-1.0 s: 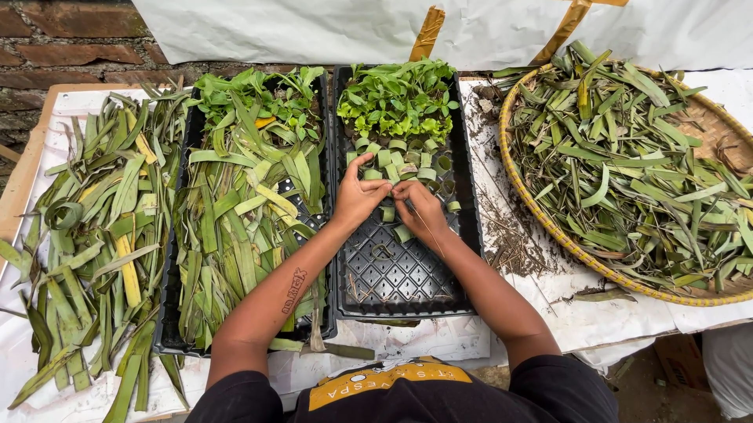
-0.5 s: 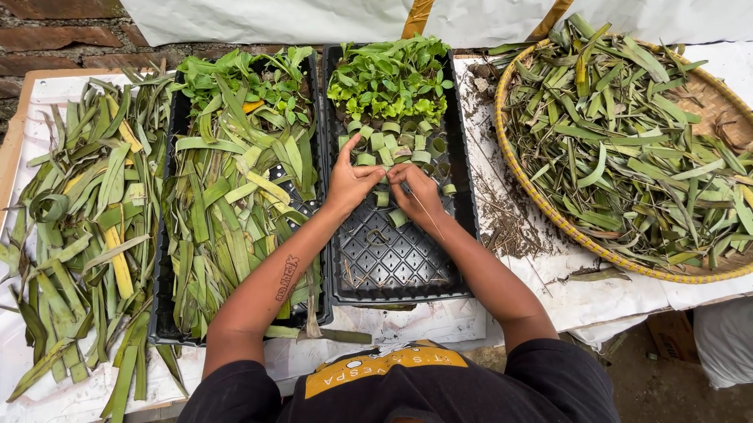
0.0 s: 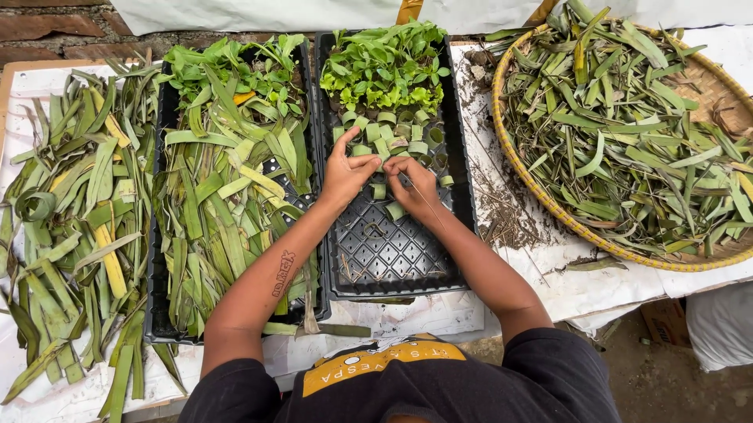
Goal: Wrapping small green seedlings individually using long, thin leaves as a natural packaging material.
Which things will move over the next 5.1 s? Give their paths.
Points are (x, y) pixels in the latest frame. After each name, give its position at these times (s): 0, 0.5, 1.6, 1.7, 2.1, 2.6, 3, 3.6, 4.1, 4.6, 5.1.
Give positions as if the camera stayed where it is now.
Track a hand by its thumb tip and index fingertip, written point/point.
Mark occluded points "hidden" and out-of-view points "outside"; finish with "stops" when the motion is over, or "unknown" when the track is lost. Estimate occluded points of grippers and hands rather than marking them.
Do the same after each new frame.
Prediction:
thin brown stick: (421, 196) (426, 190) (418, 165) (433, 150) (419, 203) (409, 205) (412, 208) (435, 165) (434, 161) (435, 164) (433, 156)
right hand: (388, 167)/(393, 174) (390, 164)/(399, 174) (406, 152)/(412, 153) (398, 154)/(409, 150) (387, 166)/(389, 165) (387, 168)/(389, 171) (386, 166)/(385, 169) (395, 158)/(398, 153) (400, 155)/(402, 151) stops

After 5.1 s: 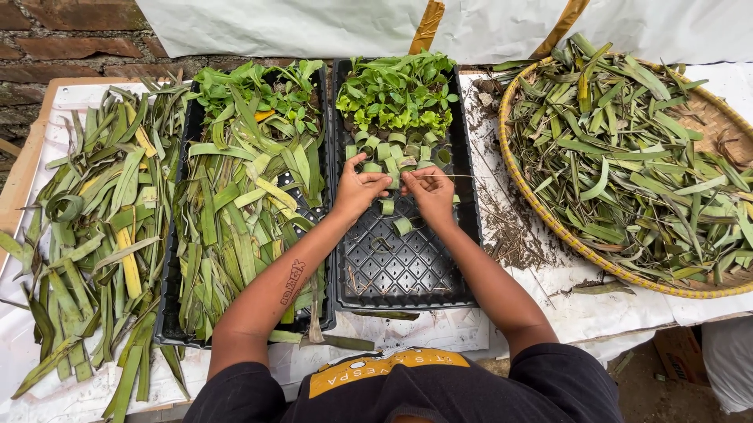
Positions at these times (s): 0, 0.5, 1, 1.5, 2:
thin brown stick: (439, 176) (438, 173) (441, 185) (444, 197) (443, 201)

